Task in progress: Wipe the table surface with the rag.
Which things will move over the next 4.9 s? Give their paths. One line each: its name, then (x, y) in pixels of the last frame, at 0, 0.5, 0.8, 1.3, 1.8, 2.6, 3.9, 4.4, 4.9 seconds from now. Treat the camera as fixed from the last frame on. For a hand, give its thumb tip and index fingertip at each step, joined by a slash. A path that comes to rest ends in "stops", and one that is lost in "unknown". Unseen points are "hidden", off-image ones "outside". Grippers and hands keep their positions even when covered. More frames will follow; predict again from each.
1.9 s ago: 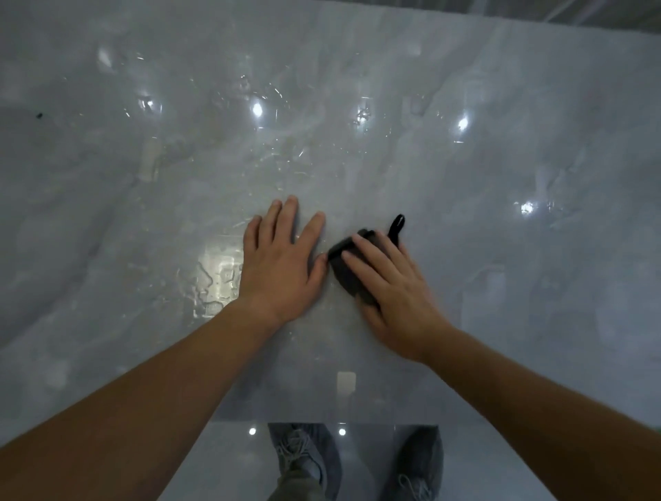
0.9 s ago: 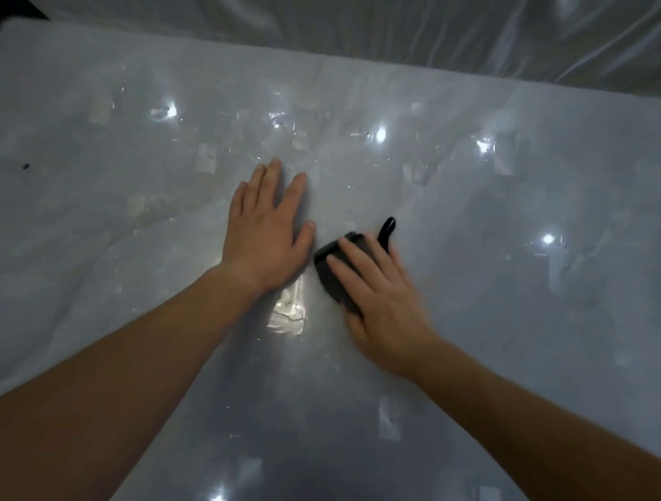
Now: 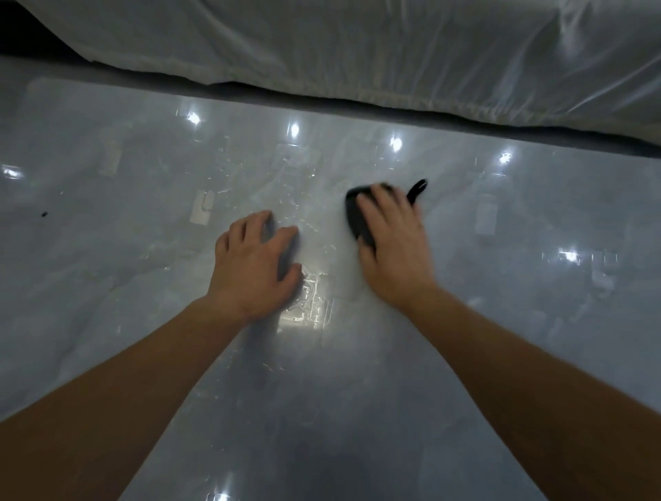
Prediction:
dark gray and yellow rag: (373, 212) (355, 190) (371, 156) (302, 139) (297, 162) (283, 252) (266, 323) (268, 303) (256, 299)
left hand: (297, 269)/(291, 237) (299, 219)/(290, 179) (291, 217)/(288, 175) (242, 212)/(234, 171) (233, 212)/(234, 172) (210, 250)/(215, 210) (243, 283)/(255, 287) (248, 258)/(270, 251) (236, 252)/(282, 271)
right hand: (364, 241)/(363, 198) (348, 216)/(346, 174) (362, 177)/(369, 137) (297, 163)/(298, 124) (291, 187)/(290, 150) (283, 278)/(278, 234) (253, 301)/(283, 257) (280, 281)/(296, 258) (302, 246)/(281, 257)

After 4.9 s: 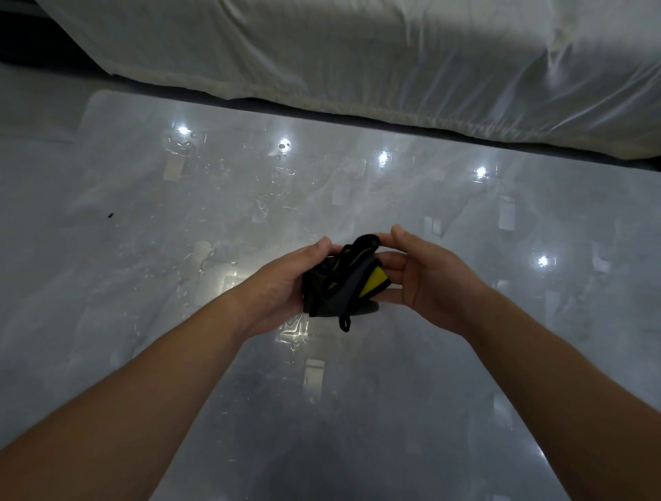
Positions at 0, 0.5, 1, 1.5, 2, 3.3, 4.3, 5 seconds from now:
dark gray and yellow rag: (344, 281) (336, 283) (332, 277) (338, 279) (359, 237) (297, 314) (297, 363) (287, 417)
left hand: (332, 240)/(359, 258) (345, 276)/(350, 265) (342, 264)/(345, 259) (336, 270)/(333, 241) (286, 228)/(283, 238) (263, 280)/(263, 255) (249, 338)/(252, 299) (229, 389)/(240, 348)
right hand: (388, 234)/(361, 246) (372, 234)/(353, 242) (343, 286)/(351, 236) (345, 275)/(346, 269) (341, 272)/(365, 247) (307, 340)/(290, 305) (309, 388)/(297, 350) (288, 445)/(283, 406)

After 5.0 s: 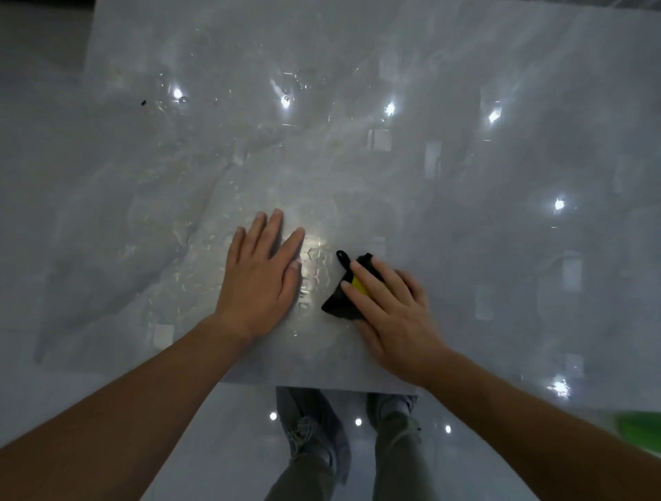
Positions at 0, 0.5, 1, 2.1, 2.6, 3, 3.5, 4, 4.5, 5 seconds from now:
dark gray and yellow rag: (353, 289) (325, 295) (303, 303) (335, 313) (284, 296) (284, 326) (286, 330) (268, 338) (212, 325) (176, 338)
left hand: (294, 260)/(297, 228) (259, 265)/(260, 232) (242, 277)/(244, 245) (245, 305)/(233, 264) (247, 306)/(233, 265) (228, 306)/(230, 267) (216, 307)/(223, 271) (206, 308)/(221, 276) (163, 280)/(178, 249) (118, 288)/(135, 271)
right hand: (358, 314)/(348, 279) (334, 320)/(319, 284) (312, 326)/(300, 289) (350, 335)/(334, 299) (292, 315)/(285, 275) (296, 348)/(282, 310) (298, 353)/(291, 313) (275, 364)/(271, 320) (224, 346)/(213, 308) (190, 361)/(172, 325)

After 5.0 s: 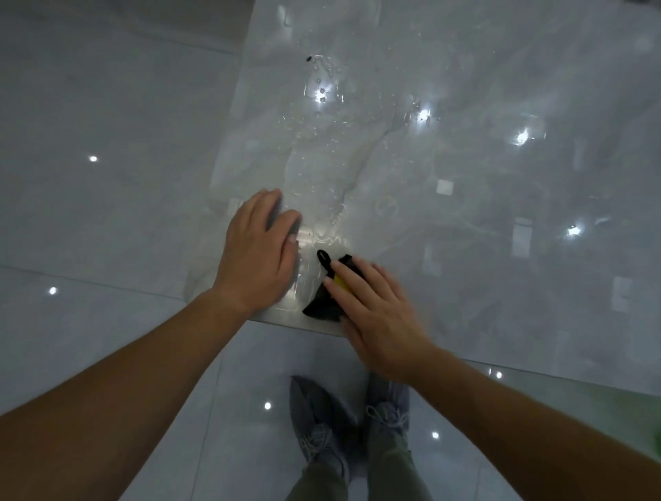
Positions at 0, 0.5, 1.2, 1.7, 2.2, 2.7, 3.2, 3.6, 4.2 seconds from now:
dark gray and yellow rag: (332, 291) (314, 273) (290, 224) (254, 246) (266, 227) (252, 255) (244, 244) (249, 224) (216, 253)
left hand: (288, 234)/(291, 222) (269, 234)/(280, 215) (221, 243)/(239, 223) (221, 251)/(234, 219) (223, 255)/(222, 215) (241, 162)/(242, 131) (241, 151)/(249, 122) (250, 133)/(250, 94) (253, 126)/(256, 94)
right hand: (344, 316)/(329, 279) (330, 295)/(314, 257) (296, 241)/(302, 202) (259, 267)/(255, 227) (272, 246)/(270, 207) (263, 274)/(253, 237) (253, 266)/(246, 229) (258, 244)/(256, 210) (233, 272)/(213, 243)

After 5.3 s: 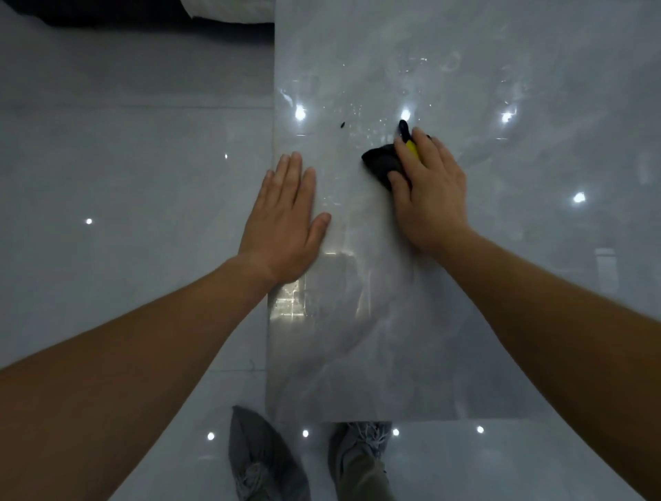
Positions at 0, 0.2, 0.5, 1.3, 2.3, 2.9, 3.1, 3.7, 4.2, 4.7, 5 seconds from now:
dark gray and yellow rag: (393, 162) (370, 210) (390, 132) (406, 194) (460, 231) (533, 101) (537, 95) (574, 105) (579, 93) (656, 73) outside
left hand: (324, 209)/(305, 164) (323, 205)/(305, 168) (317, 190)/(305, 175) (367, 195)/(345, 160) (436, 177)/(420, 148) (485, 139)/(462, 115) (492, 131)/(473, 109) (529, 135)/(513, 104) (539, 134)/(519, 110) (599, 122)/(583, 79) (642, 107)/(617, 65)
right hand: (394, 173)/(399, 138) (372, 230)/(368, 195) (393, 147)/(392, 110) (420, 211)/(405, 178) (480, 248)/(453, 221) (543, 118)/(531, 85) (547, 113)/(534, 80) (592, 123)/(568, 98) (595, 113)/(572, 87) outside/(657, 62) outside

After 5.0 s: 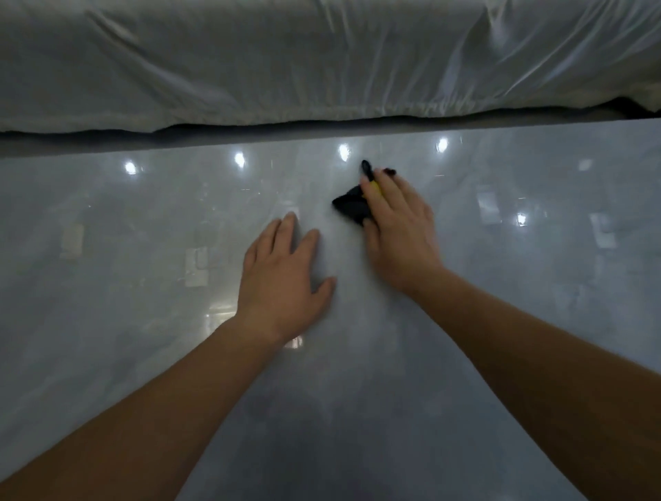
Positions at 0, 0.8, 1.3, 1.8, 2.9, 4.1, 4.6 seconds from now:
dark gray and yellow rag: (364, 198) (460, 158) (413, 144) (294, 153) (109, 274) (87, 186) (66, 199)
left hand: (335, 274)/(315, 223) (355, 268)/(326, 221) (346, 265)/(320, 223) (214, 300)/(188, 265) (58, 355)/(67, 317) (14, 346)/(22, 303) outside
right hand: (370, 216)/(368, 176) (466, 175)/(472, 137) (419, 159)/(424, 123) (302, 167)/(300, 129) (125, 292)/(108, 255) (98, 197)/(81, 158) (73, 213)/(59, 161)

